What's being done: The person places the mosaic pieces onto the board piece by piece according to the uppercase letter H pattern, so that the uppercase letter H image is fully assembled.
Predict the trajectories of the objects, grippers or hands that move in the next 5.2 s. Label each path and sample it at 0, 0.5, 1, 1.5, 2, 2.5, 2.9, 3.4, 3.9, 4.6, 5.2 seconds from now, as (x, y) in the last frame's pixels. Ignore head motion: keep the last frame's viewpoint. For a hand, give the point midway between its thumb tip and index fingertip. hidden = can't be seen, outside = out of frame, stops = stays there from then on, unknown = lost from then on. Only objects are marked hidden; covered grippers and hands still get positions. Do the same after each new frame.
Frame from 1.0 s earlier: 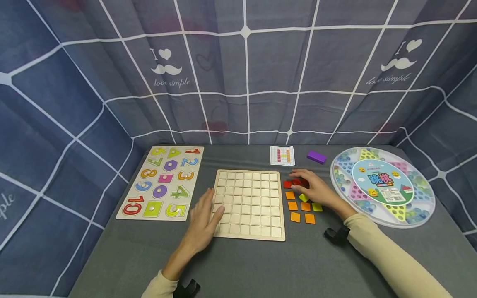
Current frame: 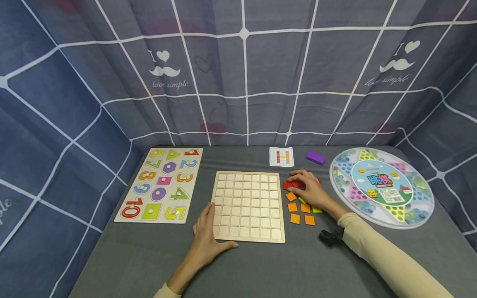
red square mosaic tile: (287, 185) (287, 185) (287, 186) (287, 186) (288, 186) (288, 186) (288, 185) (288, 183) (287, 181) (275, 179) (244, 179)

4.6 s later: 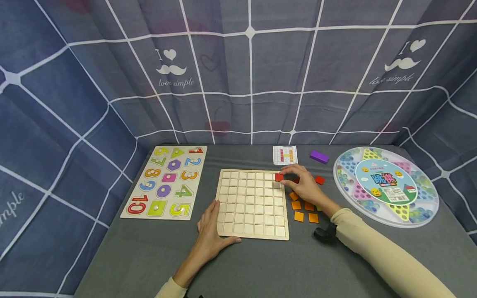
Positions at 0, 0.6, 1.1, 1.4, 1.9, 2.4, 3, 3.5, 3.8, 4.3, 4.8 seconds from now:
red square mosaic tile: (279, 177) (248, 177) (242, 181) stops
right hand: (279, 180) (248, 179) (241, 182) (241, 182) (241, 184) (241, 184) (241, 183) (241, 183) (241, 183) (247, 182) (283, 178)

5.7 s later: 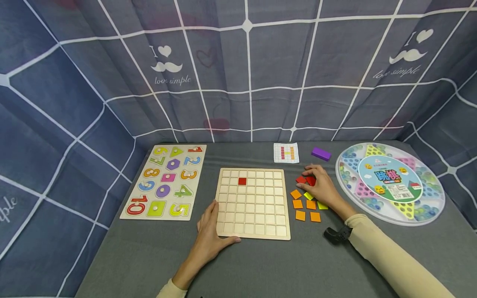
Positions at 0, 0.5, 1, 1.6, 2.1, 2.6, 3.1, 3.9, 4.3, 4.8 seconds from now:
red square mosaic tile: (300, 180) (299, 181) (299, 181) (299, 181) (299, 181) (297, 182) (282, 180) (244, 185) stops
right hand: (301, 181) (298, 181) (298, 182) (298, 182) (298, 182) (296, 184) (280, 183) (240, 189) stops

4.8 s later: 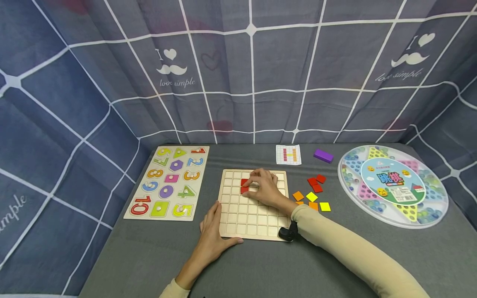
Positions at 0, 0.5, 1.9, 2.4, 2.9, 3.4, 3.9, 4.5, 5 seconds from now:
right hand: (242, 193) (241, 193) (250, 188) (296, 183) (315, 187) stops

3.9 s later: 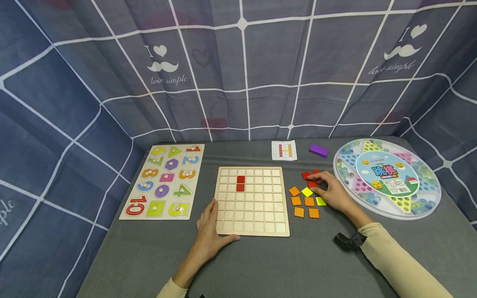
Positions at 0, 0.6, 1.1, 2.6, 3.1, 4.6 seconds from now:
red square mosaic tile: (312, 184) (312, 184) (312, 184) (310, 183) (283, 182) (240, 195)
right hand: (310, 185) (310, 185) (309, 185) (308, 183) (279, 183) (234, 198)

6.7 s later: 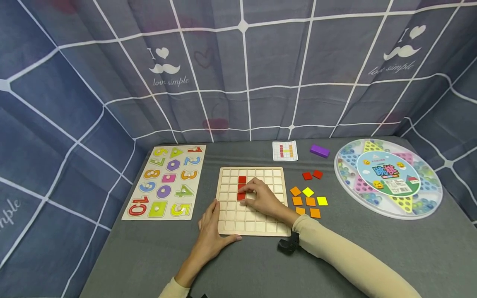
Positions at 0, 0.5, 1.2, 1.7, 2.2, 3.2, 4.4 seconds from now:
red square mosaic tile: (307, 176) (307, 176) (307, 176) (306, 176) (307, 176) (307, 176) (284, 179)
right hand: (238, 199) (277, 181) (304, 176) (304, 177) (305, 177) (305, 177) (281, 180)

